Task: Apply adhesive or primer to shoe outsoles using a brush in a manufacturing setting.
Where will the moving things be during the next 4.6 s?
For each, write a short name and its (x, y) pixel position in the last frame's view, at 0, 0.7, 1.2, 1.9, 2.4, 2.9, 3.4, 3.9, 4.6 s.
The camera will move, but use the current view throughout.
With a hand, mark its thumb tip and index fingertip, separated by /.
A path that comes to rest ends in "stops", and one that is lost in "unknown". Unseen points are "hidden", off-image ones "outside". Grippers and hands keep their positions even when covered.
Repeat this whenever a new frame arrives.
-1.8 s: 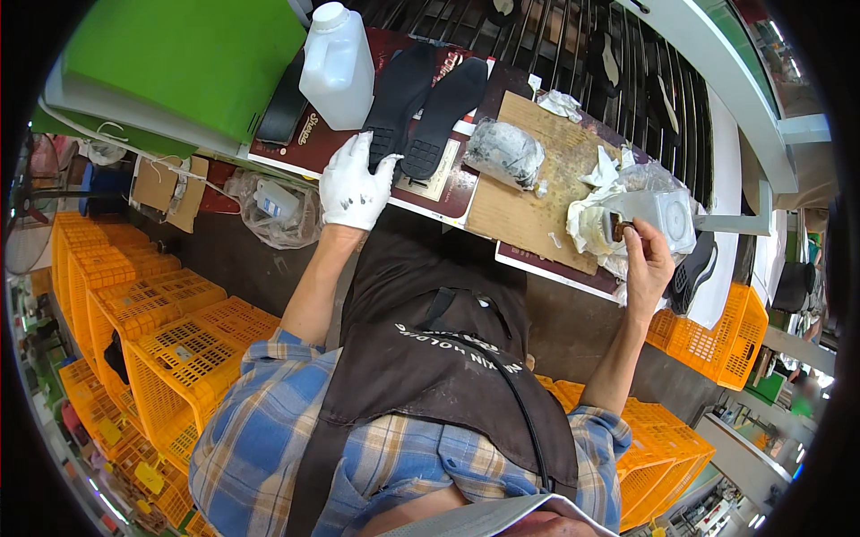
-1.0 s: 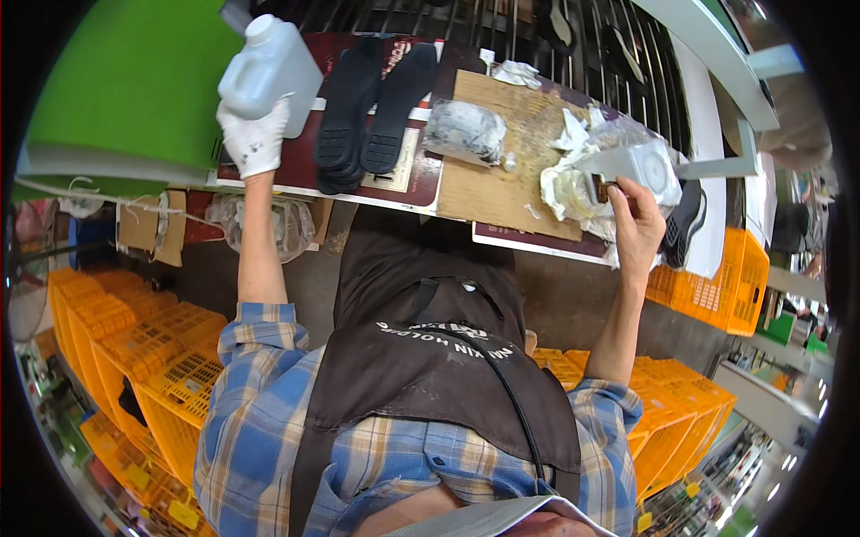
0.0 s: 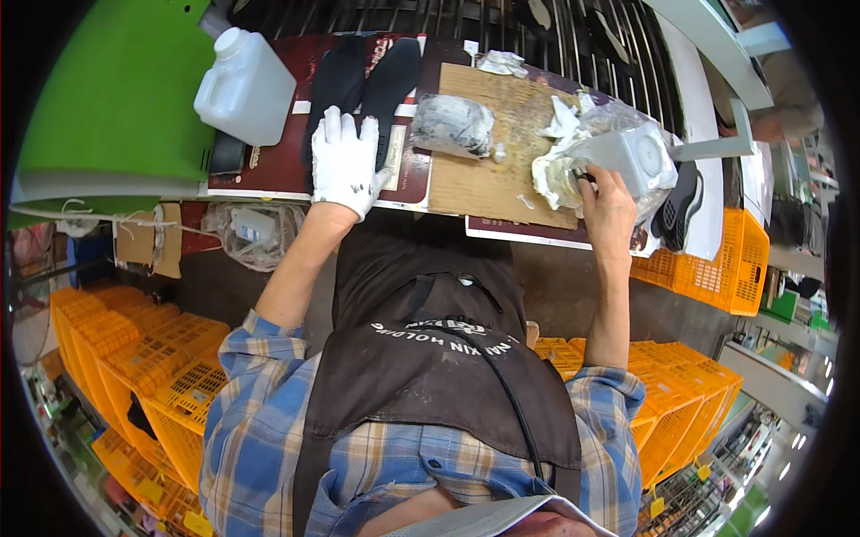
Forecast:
small glue brush: (585, 176) (585, 184) (582, 178) (592, 171) (462, 99) (495, 99) (482, 106) (475, 110) (487, 57)
black shoe outsole: (386, 94) (381, 86) (377, 85) (444, 131) (449, 147) (465, 143) (459, 136) (439, 142) (421, 146)
left hand: (386, 166)/(370, 121) (385, 152)/(354, 117) (364, 118)/(364, 117) (441, 199)/(444, 172) (457, 228)/(458, 189) (437, 220)/(437, 186) (444, 223)/(443, 181) (444, 220)/(444, 179) (420, 208)/(426, 168)
right hand: (587, 181)/(592, 169) (588, 191)/(594, 179) (589, 186)/(595, 175) (598, 181)/(602, 169) (479, 115)/(474, 98) (490, 104)/(494, 96) (498, 99)/(501, 90) (498, 87)/(497, 77) (491, 55)/(488, 49)

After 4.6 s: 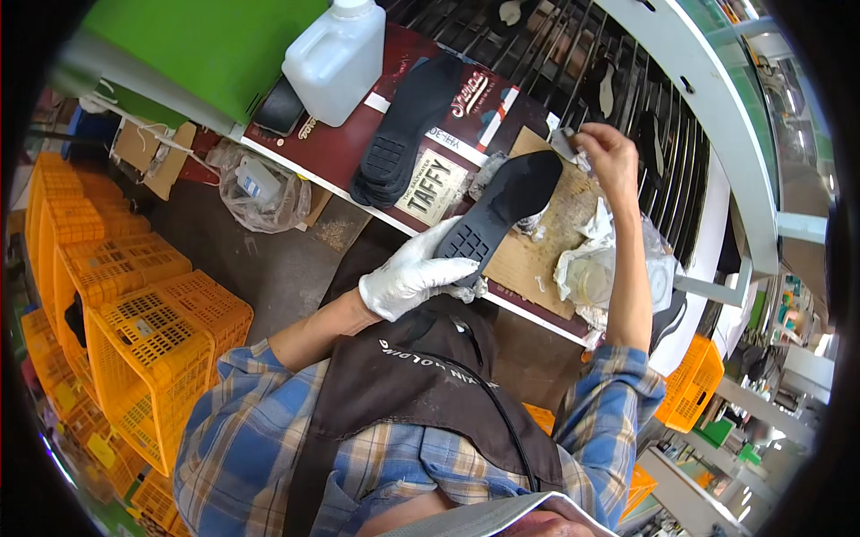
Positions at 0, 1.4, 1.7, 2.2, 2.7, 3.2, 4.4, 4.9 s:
small glue brush: (567, 141) (471, 226) (494, 175) (509, 208) (487, 268) (498, 244) (581, 171) (565, 164)
left hand: (468, 268)/(478, 226) (479, 287)/(488, 241) (479, 286)/(490, 241) (451, 229)/(487, 216) (435, 208)/(490, 215) (439, 203)/(498, 219) (457, 230)/(491, 232) (425, 226)/(464, 223)
right hand: (572, 142)/(570, 134) (497, 175)/(493, 165) (516, 181)/(515, 162) (523, 232)/(526, 214) (502, 291)/(504, 278) (509, 270)/(510, 255) (583, 169)/(586, 164) (581, 159)/(585, 151)

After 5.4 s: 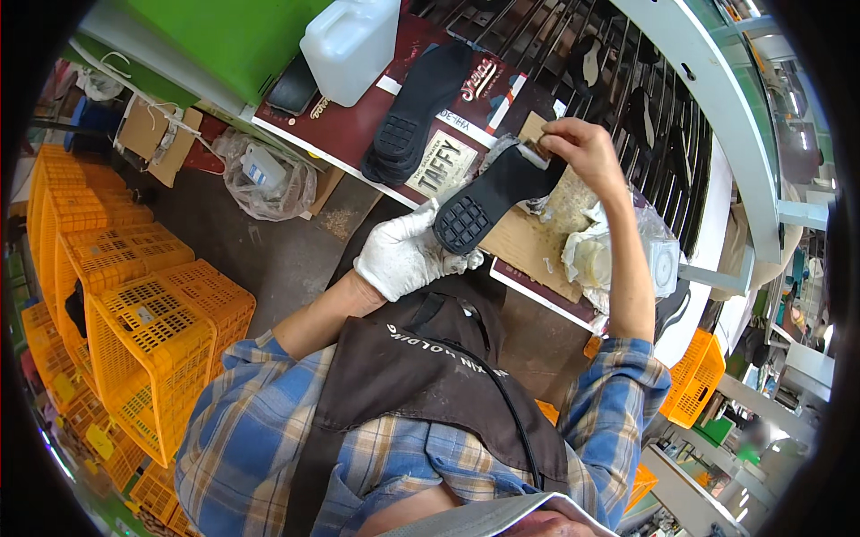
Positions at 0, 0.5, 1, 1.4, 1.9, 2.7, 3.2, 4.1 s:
small glue brush: (536, 152) (521, 137) (522, 123) (587, 145) (575, 153) (495, 216) (605, 266) (613, 267)
black shoe outsole: (496, 193) (496, 189) (497, 187) (503, 190) (503, 192) (521, 188) (678, 32) hidden
left hand: (420, 206)/(461, 193) (418, 205)/(455, 190) (421, 201)/(457, 194) (430, 201)/(467, 189) (437, 206)/(475, 187) (473, 249)/(488, 195) (624, 80)/(608, 12) (413, 187)/(387, 140)
right hand: (561, 129)/(561, 121) (533, 129)/(529, 122) (534, 122)/(532, 112) (588, 143)/(592, 138) (589, 150)/(596, 144) (529, 210)/(534, 192) (621, 273)/(627, 261) (618, 279)/(632, 268)

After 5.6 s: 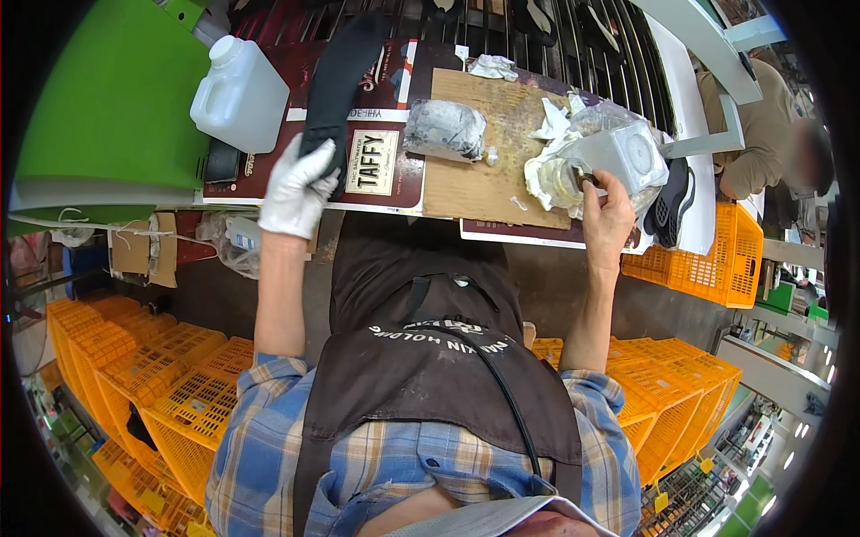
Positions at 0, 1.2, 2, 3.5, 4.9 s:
small glue brush: (582, 179) (460, 145) (481, 97) (427, 106) (432, 206)
black shoe outsole: (335, 101) (446, 170) (438, 166) (422, 170) (421, 161)
left hand: (328, 146)/(325, 130) (448, 236)/(445, 192) (437, 241)/(435, 193) (418, 226)/(423, 179) (361, 191)/(407, 165)
right hand: (589, 184)/(597, 172) (484, 132)/(483, 122) (502, 83)/(501, 76) (437, 99)/(431, 88) (457, 215)/(445, 200)

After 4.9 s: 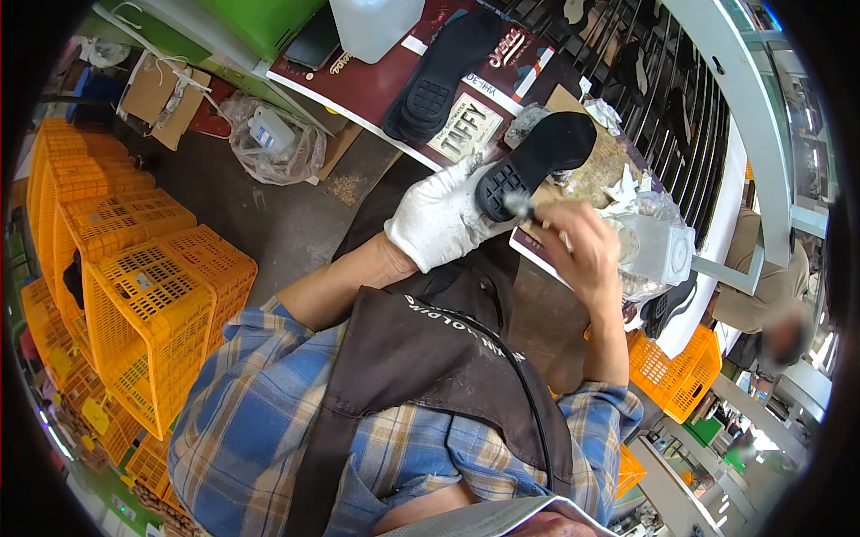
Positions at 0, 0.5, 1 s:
left hand: (463, 154)/(515, 157) (477, 156)/(538, 175) (465, 153)/(542, 180)

